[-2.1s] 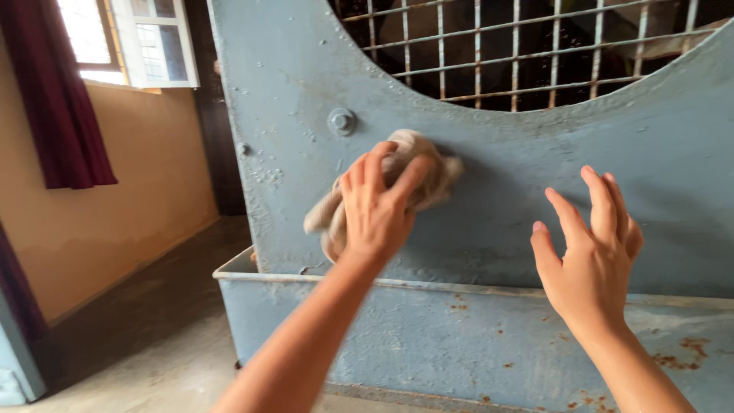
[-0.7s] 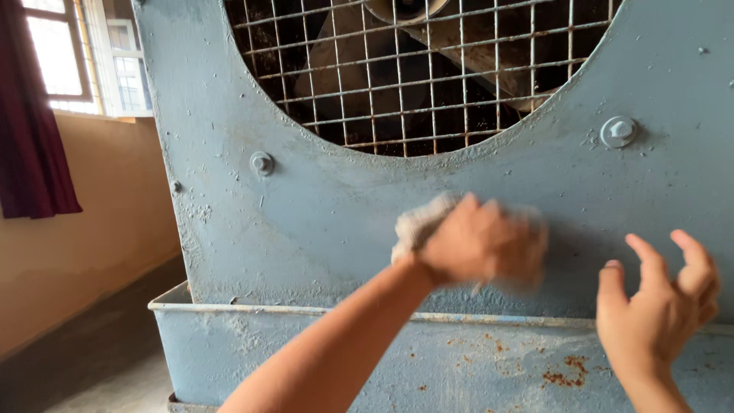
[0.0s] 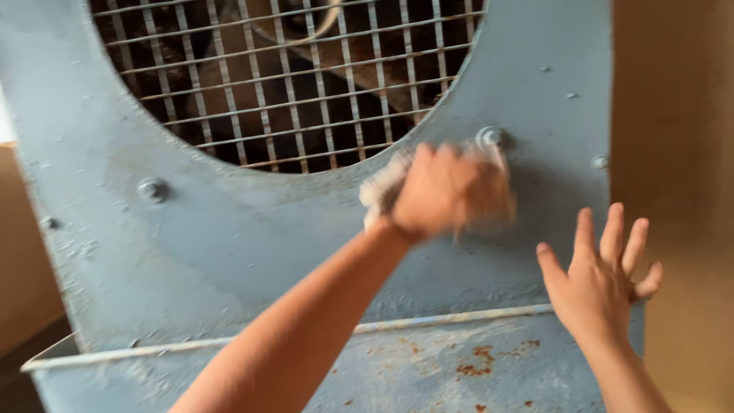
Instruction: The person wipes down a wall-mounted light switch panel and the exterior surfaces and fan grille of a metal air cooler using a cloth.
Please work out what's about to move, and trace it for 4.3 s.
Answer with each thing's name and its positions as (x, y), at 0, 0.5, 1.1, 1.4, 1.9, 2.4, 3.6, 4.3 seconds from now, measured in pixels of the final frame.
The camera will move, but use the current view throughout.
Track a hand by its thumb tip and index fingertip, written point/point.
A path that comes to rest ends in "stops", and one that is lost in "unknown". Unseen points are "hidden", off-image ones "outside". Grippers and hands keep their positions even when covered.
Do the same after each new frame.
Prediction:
beige cleaning cloth: (436, 184) (464, 260) (521, 210) (538, 115) (532, 258) (526, 223) (341, 275) (306, 233)
left hand: (494, 203)/(500, 179) (485, 269)/(505, 267) (573, 231)/(588, 211) (614, 128)/(617, 108) (598, 289)/(603, 260) (576, 246)/(585, 239) (382, 281)/(402, 267) (347, 249)/(330, 218)
right hand: (543, 248)/(585, 214) (588, 241)/(628, 222) (616, 242)/(639, 226) (612, 246)/(638, 227) (635, 249)/(652, 233) (648, 257)/(664, 244) (501, 262)/(503, 242) (441, 258)/(443, 240)

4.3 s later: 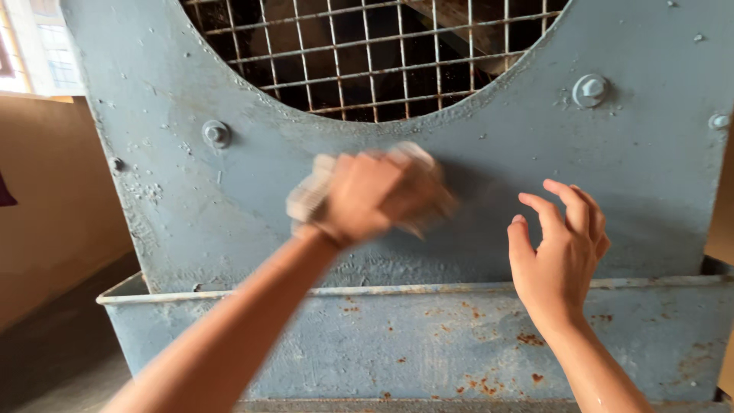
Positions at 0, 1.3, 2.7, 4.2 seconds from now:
beige cleaning cloth: (367, 189) (113, 67) (107, 97) (178, 164)
left hand: (411, 208)/(392, 175) (122, 69)/(107, 12) (117, 93)/(71, 52) (66, 232)/(130, 226)
right hand: (518, 221)/(522, 201) (252, 118)/(225, 68) (205, 109)/(188, 89) (150, 195)/(137, 180)

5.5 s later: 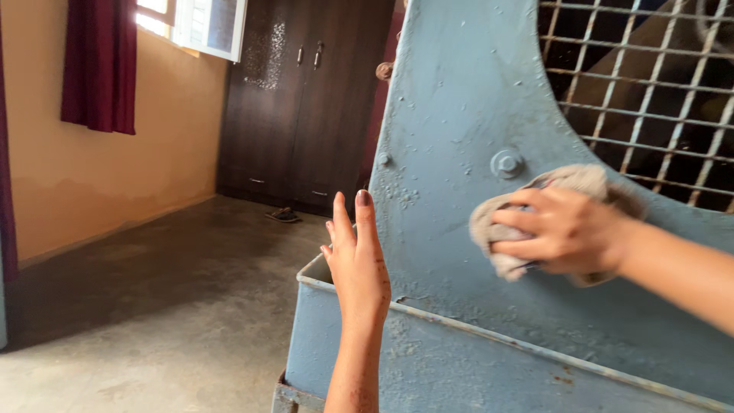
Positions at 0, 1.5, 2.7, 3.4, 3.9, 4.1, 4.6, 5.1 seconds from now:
beige cleaning cloth: (553, 218) (643, 326) (623, 219) (639, 141) outside (608, 76) outside outside
left hand: (364, 202)/(339, 194) (470, 240)/(434, 214) (597, 176)/(581, 150) (596, 64)/(565, 43) (598, 38)/outside outside outside outside
right hand: (524, 252)/(501, 247) (585, 360)/(585, 340) (623, 207)/(609, 187) (576, 128)/(582, 94) outside (557, 47)/(566, 18) outside outside

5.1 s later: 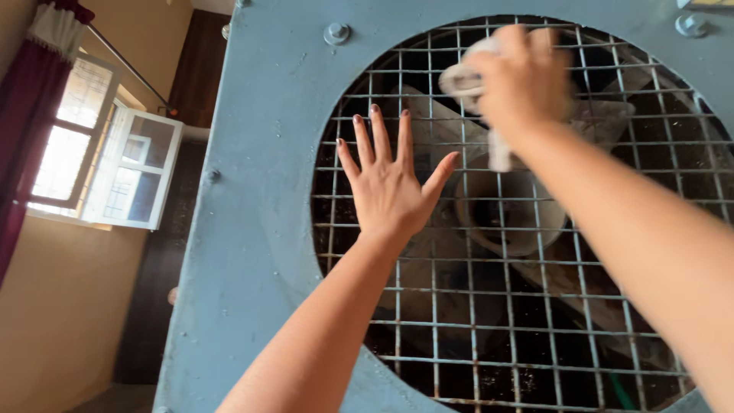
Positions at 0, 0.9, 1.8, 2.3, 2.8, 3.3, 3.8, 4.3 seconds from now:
beige cleaning cloth: (505, 86) (608, 143) (520, 87) (510, 25) (469, 27) (497, 112) (329, 54) outside
left hand: (454, 157)/(398, 108) (513, 166)/(480, 137) (483, 136)/(465, 149) (459, 21)/outside (432, 11)/(416, 11) (366, 75)/(390, 55) outside/(307, 29) outside
right hand: (488, 83)/(477, 68) (609, 130)/(583, 116) (486, 95)/(484, 62) (478, 24)/(487, 11) (436, 27)/(438, 36) (477, 140)/(469, 106) (319, 40)/(349, 70) outside

